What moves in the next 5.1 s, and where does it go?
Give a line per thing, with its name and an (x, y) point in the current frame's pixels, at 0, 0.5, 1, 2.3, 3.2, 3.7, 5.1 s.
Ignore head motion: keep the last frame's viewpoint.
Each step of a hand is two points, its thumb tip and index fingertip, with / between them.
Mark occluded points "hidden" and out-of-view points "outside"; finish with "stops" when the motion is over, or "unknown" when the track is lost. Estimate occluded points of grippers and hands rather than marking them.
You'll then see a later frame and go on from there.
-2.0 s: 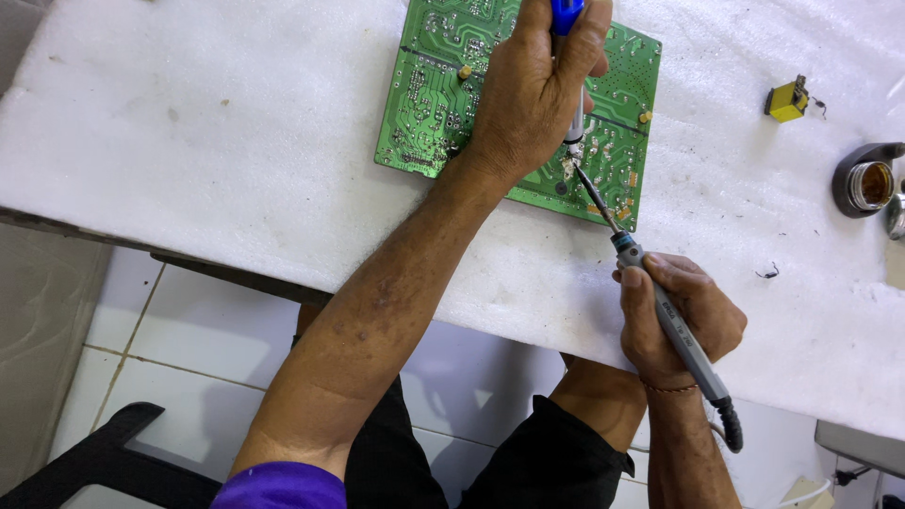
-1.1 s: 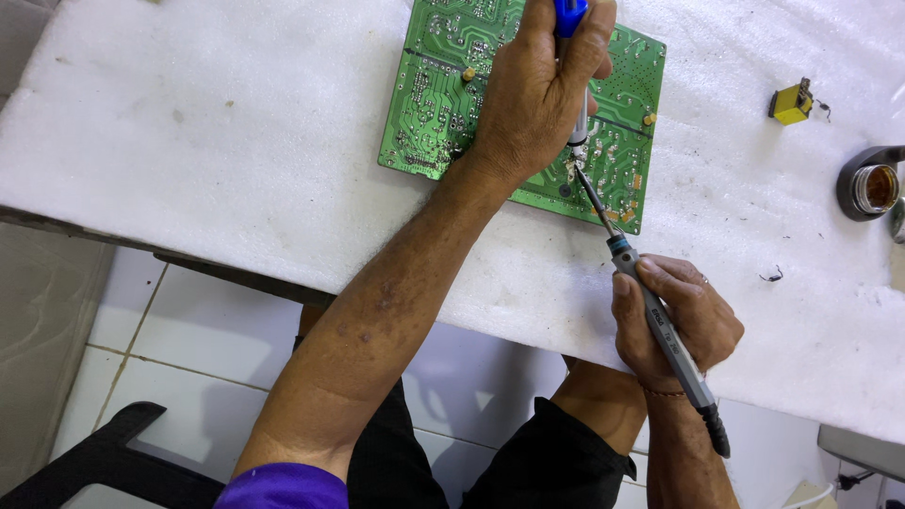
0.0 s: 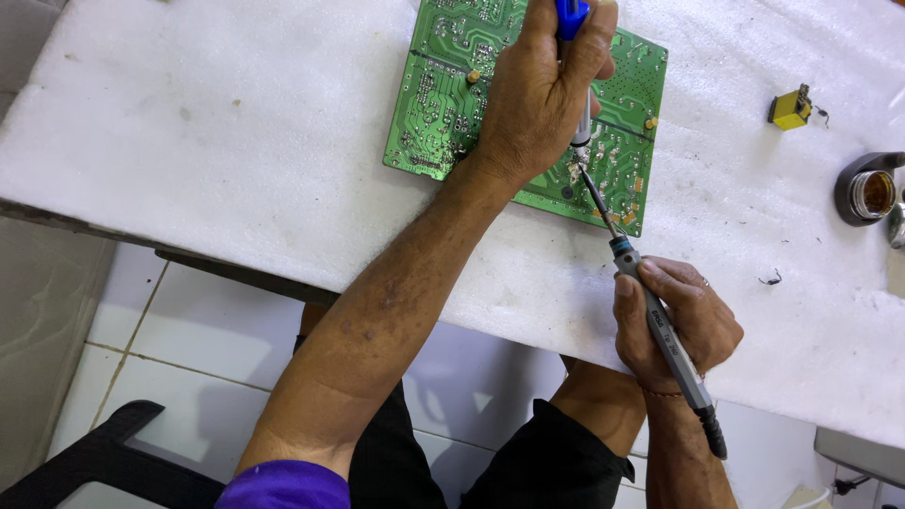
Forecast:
gray soldering iron: (649, 304) (655, 300) (656, 301) (673, 300) (678, 303) (677, 298) (681, 304)
blue and silver desoldering pump: (571, 49) (571, 50) (571, 50) (556, 43) (516, 129) (512, 119) (550, 64)
left hand: (601, 24)/outside (604, 23)/(602, 6) (603, 20)/(597, 3) outside (475, 5)/(517, 160) (474, 57)/(547, 102) (565, 14)/(582, 15)
right hand: (627, 276)/(646, 275) (630, 274)/(650, 272) (634, 272)/(650, 272) (650, 271)/(660, 267) stops

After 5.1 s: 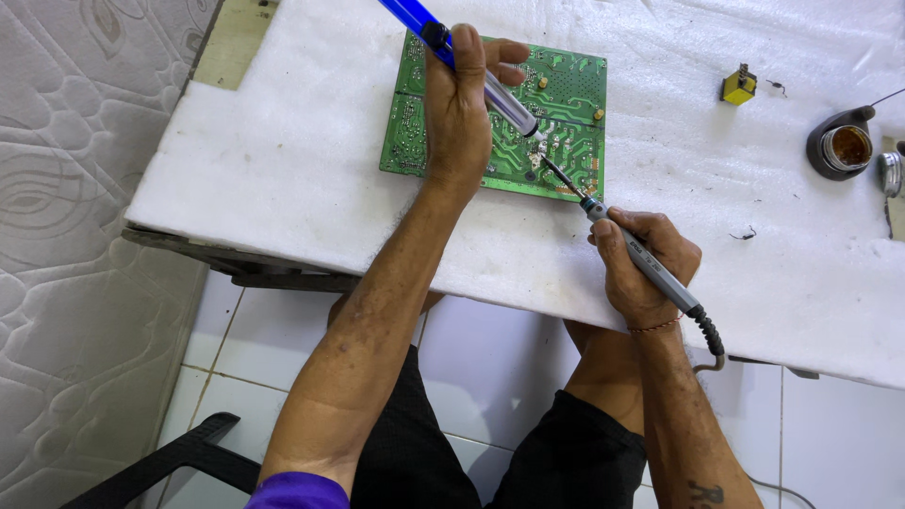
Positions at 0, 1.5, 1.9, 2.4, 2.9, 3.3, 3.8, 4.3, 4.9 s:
gray soldering iron: (633, 249) (647, 248) (633, 249) (633, 245) (621, 249) (631, 245) (655, 229) (622, 252) (651, 238)
blue and silver desoldering pump: (470, 71) (473, 106) (468, 110) stops
left hand: (462, 36)/(489, 37) (479, 88)/(491, 88) (468, 87)/(481, 91) (470, 89)/(481, 91) (472, 87)/(482, 93) (470, 86)/(480, 91) (469, 87)/(481, 94) (471, 87)/(482, 92) (468, 81)/(480, 85)
right hand: (604, 219)/(612, 216) (621, 218)/(630, 219) (601, 219)/(611, 217) (601, 221)/(611, 216) (590, 222)/(603, 223) (598, 221)/(608, 222) (628, 204)/(630, 205) (590, 227)/(607, 225) (613, 210)/(620, 210)

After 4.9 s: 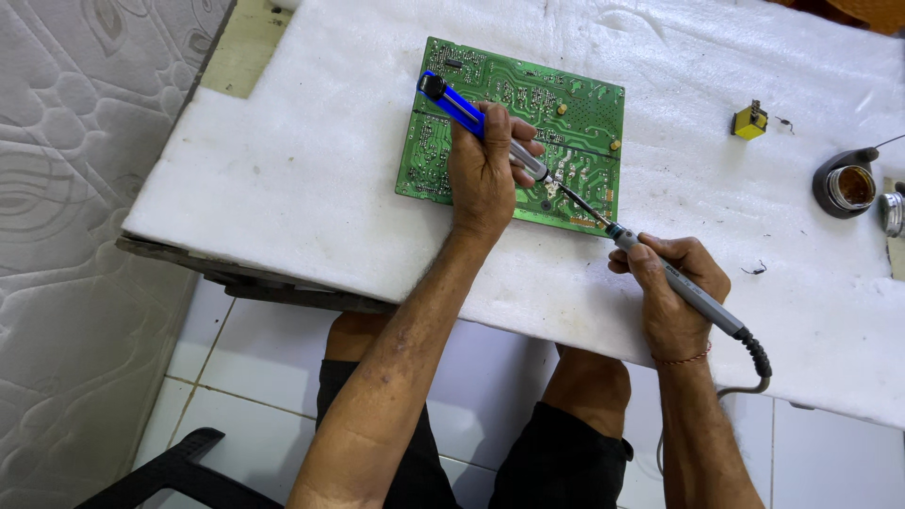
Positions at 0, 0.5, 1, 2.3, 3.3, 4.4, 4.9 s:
gray soldering iron: (670, 276) (689, 255) (688, 226) (687, 241) (632, 287) (688, 254) (676, 254)
right hand: (633, 245)/(639, 244) (658, 222)/(657, 236) (672, 203)/(664, 208) (657, 217)/(669, 234) (604, 254)/(618, 256) (654, 231)/(662, 241) (647, 228)/(652, 245)

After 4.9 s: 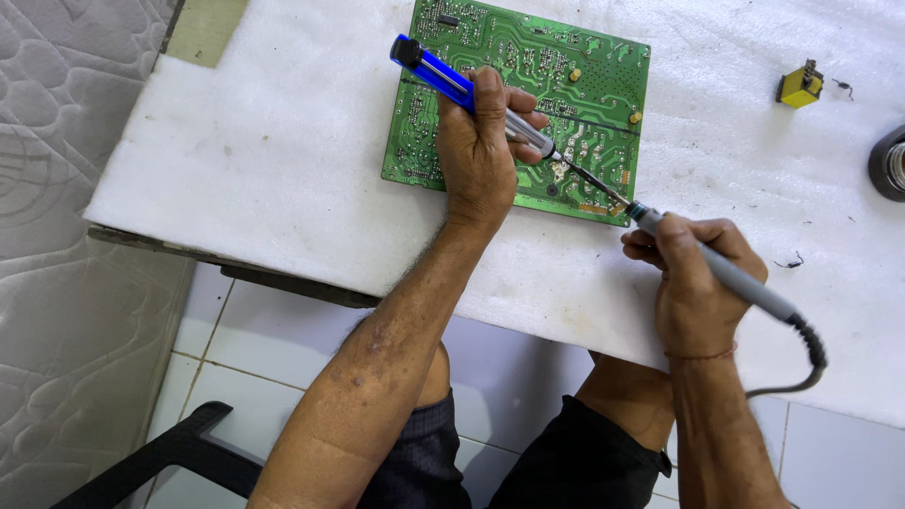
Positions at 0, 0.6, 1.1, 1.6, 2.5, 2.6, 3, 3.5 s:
gray soldering iron: (700, 252) (660, 272) (600, 293) (595, 293) (631, 271) (638, 267) (680, 258) (695, 247)
right hand: (667, 220)/(672, 240) (632, 247)/(649, 243) (576, 263)/(591, 258) (574, 260)/(585, 255) (600, 251)/(616, 238) (606, 243)/(625, 233) (647, 229)/(655, 228) (664, 221)/(673, 229)

